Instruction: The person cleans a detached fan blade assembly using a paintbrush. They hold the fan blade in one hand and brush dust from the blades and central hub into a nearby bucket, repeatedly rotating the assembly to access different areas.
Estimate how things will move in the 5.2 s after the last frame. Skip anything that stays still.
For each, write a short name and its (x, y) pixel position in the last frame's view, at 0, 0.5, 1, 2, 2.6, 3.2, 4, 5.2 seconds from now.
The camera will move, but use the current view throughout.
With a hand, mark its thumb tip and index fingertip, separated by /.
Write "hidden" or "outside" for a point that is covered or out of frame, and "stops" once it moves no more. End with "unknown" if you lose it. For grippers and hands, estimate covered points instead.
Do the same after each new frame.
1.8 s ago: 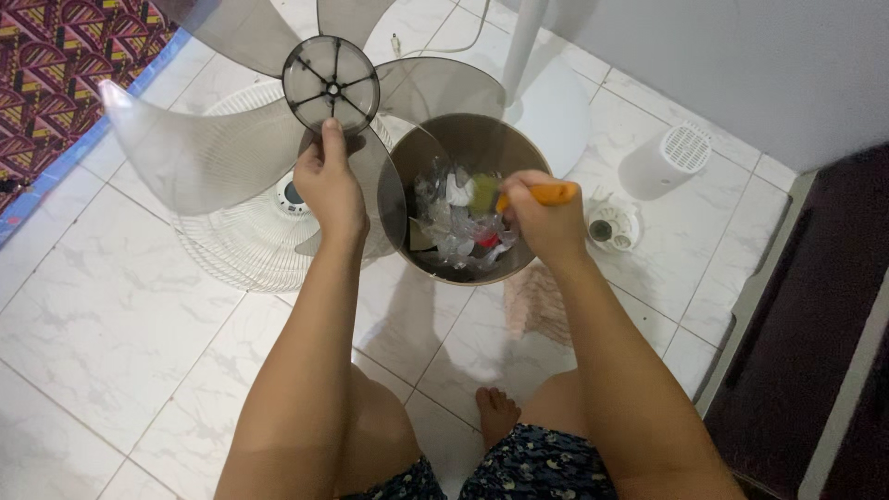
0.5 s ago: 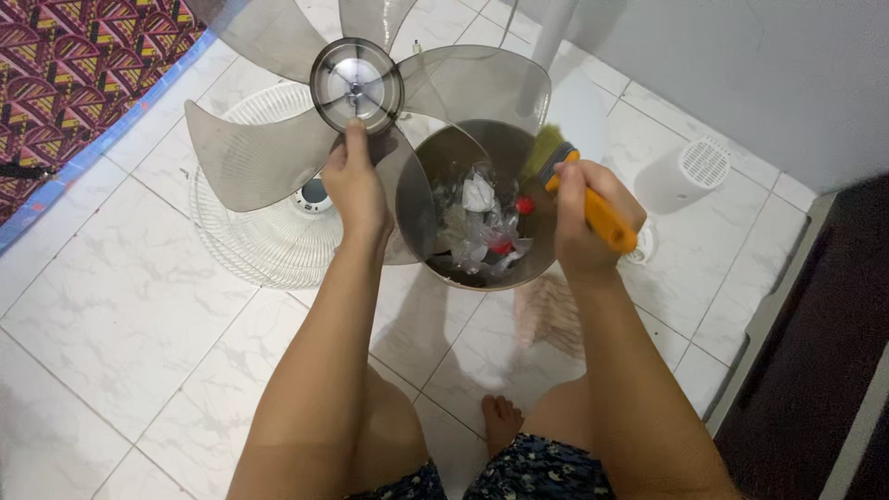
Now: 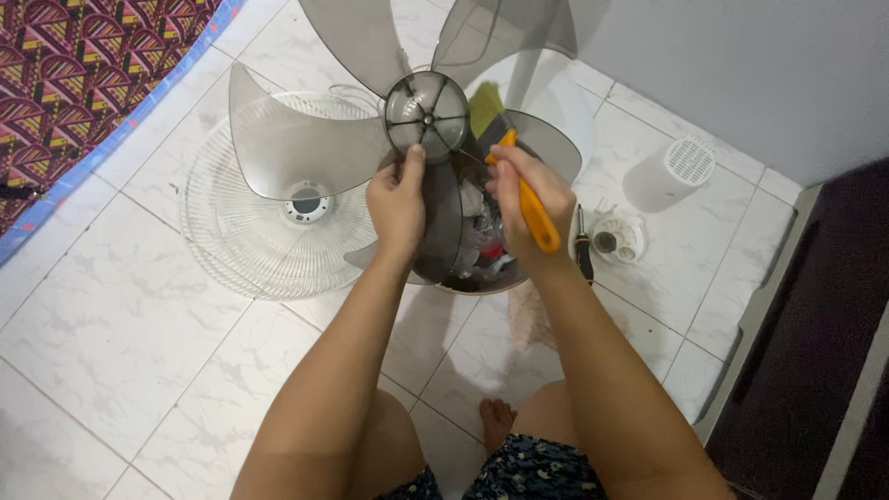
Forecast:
translucent gray fan blade assembly: (426, 118) (418, 113) (421, 115) (356, 93) (339, 96) (358, 98) (340, 101) (407, 100)
orange-handled paintbrush: (513, 165) (498, 184) (508, 170) (542, 173) (535, 193) (559, 166) (548, 194) (491, 197)
left hand: (416, 148)/(423, 162) (409, 143)/(420, 157) (408, 145)/(416, 151) (351, 127)/(372, 134) (338, 129)/(360, 135) (353, 131)/(377, 136) (340, 130)/(364, 135) (399, 137)/(425, 143)
right hand: (506, 165)/(501, 150) (487, 176)/(482, 168) (493, 169)/(485, 156) (538, 165)/(524, 160) (531, 181)/(519, 185) (556, 152)/(543, 150) (543, 184)/(531, 187) (480, 193)/(483, 173)

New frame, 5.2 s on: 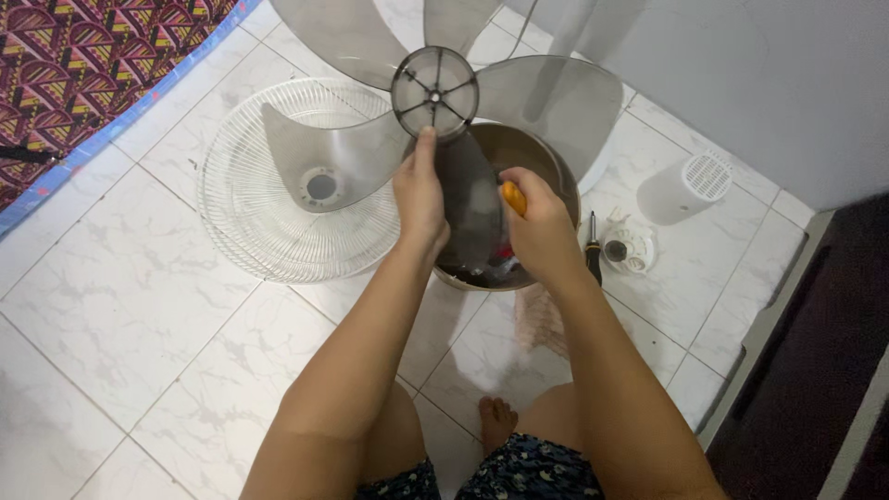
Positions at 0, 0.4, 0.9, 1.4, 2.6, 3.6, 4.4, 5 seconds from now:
translucent gray fan blade assembly: (435, 96) (461, 99) (469, 108) (452, 125) (449, 114) (424, 100) (415, 96) (399, 103)
orange-handled paintbrush: (513, 197) (513, 184) (542, 178) (533, 186) (527, 177) (509, 191) (551, 176) (536, 189)
left hand: (425, 132)/(449, 140) (448, 137)/(464, 150) (429, 124)/(395, 115) (424, 139)/(423, 145) (433, 136)/(430, 150) (408, 125)/(414, 145) (401, 124)/(397, 142) (384, 126)/(394, 139)
right hand: (503, 193)/(506, 174) (507, 183)/(512, 165) (529, 173)/(533, 160) (530, 192)/(525, 165) (524, 175)/(530, 150) (505, 187)/(503, 179) (549, 177)/(538, 160) (534, 188)/(524, 183)

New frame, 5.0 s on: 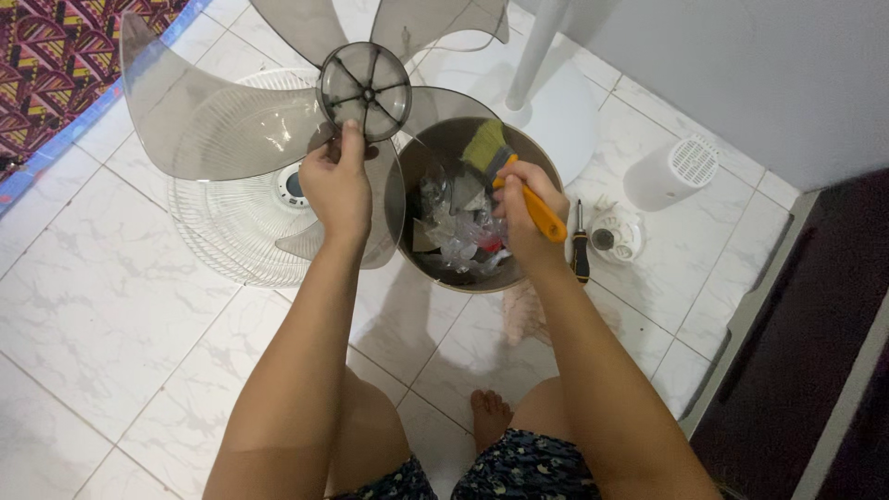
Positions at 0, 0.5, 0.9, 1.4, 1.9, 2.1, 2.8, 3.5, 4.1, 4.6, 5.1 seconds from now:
translucent gray fan blade assembly: (367, 94) (371, 94) (396, 100) (343, 85) (351, 88) (360, 90) (358, 90) (428, 107) (425, 110) (378, 88) (338, 79)
orange-handled paintbrush: (514, 179) (519, 184) (496, 183) (506, 196) (564, 171) (526, 199) (534, 197) (516, 178) (504, 179) (536, 177) (532, 205)
left hand: (351, 120)/(364, 133) (363, 125)/(371, 141) (381, 128)/(392, 149) (334, 115)/(358, 129) (341, 119)/(355, 131) (345, 120)/(364, 131) (350, 123)/(368, 132) (411, 137)/(416, 153) (407, 139)/(412, 148) (360, 119)/(375, 126) (330, 115)/(348, 119)
right hand: (512, 178)/(502, 174) (517, 185)/(506, 176) (490, 185)/(481, 175) (502, 191)/(492, 186) (565, 172)/(557, 161) (519, 185)/(509, 192) (531, 193)/(521, 192) (511, 182)/(504, 168) (495, 179)/(490, 168) (532, 172)/(520, 165) (525, 193)/(517, 195)

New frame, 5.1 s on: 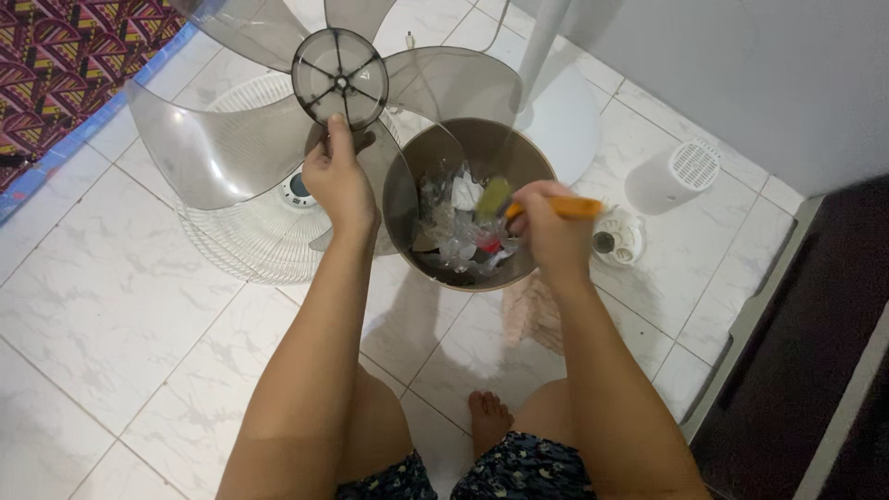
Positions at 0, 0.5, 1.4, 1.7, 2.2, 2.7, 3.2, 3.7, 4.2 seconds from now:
translucent gray fan blade assembly: (342, 82) (341, 81) (318, 64) (203, 108) (296, 182) (305, 190) (298, 192) stops
orange-handled paintbrush: (533, 206) (547, 183) (558, 184) (589, 167) (584, 174) (559, 175) (560, 171) (548, 170) (582, 163)
left hand: (335, 117)/(352, 121) (335, 118)/(358, 121) (320, 109)/(338, 114) (201, 132)/(220, 136) (295, 192)/(305, 201) (303, 200)/(312, 213) (310, 176)/(293, 174) (470, 192)/(460, 165) (448, 180)/(443, 176)
right hand: (526, 194)/(519, 196) (546, 178)/(533, 174) (557, 168)/(545, 173) (623, 148)/(593, 163) (618, 147)/(593, 175) (587, 145)/(547, 173) (579, 138)/(546, 168) (563, 137)/(531, 166) (600, 135)/(565, 159)

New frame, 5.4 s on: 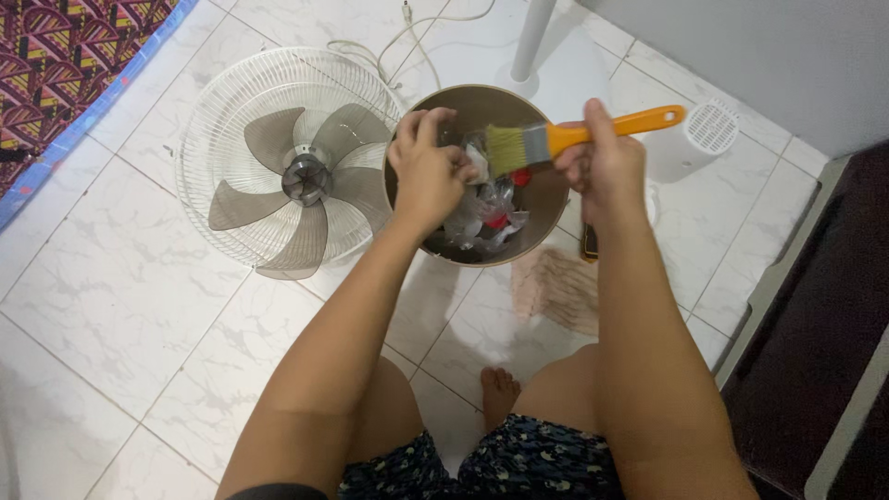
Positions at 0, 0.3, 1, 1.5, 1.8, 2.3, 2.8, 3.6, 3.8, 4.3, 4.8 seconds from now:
orange-handled paintbrush: (582, 135) (605, 132) (607, 130) (603, 126) (592, 131) (548, 143) (545, 152) (571, 144) (582, 143) (565, 150) (581, 142)
left hand: (475, 180)/(466, 174) (457, 206)/(454, 189) (450, 184)/(445, 177) (452, 182)/(454, 159) (463, 193)/(458, 168) (426, 117)/(452, 127) (418, 111)/(437, 136) (455, 154)/(449, 153) (452, 187)/(452, 170) (483, 162)/(478, 153) (450, 158)/(446, 164)
right hand: (594, 103)/(565, 130) (619, 102)/(586, 129) (618, 100)/(586, 124) (608, 98)/(578, 124) (591, 111)/(571, 127) (547, 148)/(533, 135) (539, 142)/(531, 140) (583, 119)/(567, 137) (597, 119)/(583, 137) (577, 124)/(565, 145) (593, 123)/(576, 139)

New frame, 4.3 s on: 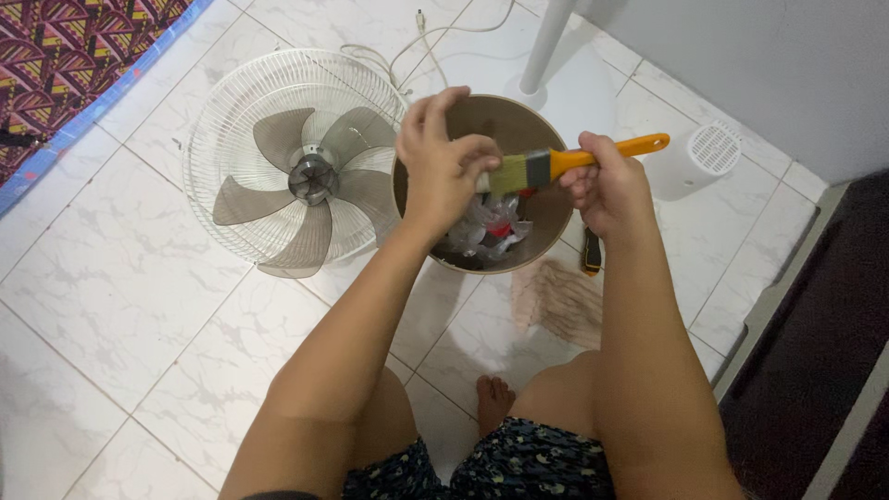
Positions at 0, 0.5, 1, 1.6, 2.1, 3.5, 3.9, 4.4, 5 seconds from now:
orange-handled paintbrush: (576, 160) (592, 153) (585, 158) (590, 157) (585, 159) (589, 157) (589, 160) (597, 157) (606, 142)
left hand: (497, 167)/(493, 158) (462, 161)/(458, 167) (476, 179)/(477, 164) (461, 191)/(461, 176) (495, 190)/(493, 162) (492, 192)/(482, 173) (471, 163)/(464, 161) (464, 185)/(467, 167) (462, 136)/(486, 149)
right hand: (589, 135)/(577, 155) (605, 135)/(587, 149) (600, 139)/(600, 158) (606, 138)/(608, 159) (597, 140)/(598, 159) (599, 135)/(582, 154) (601, 138)/(593, 156) (613, 135)/(609, 151) (617, 127)/(596, 131)

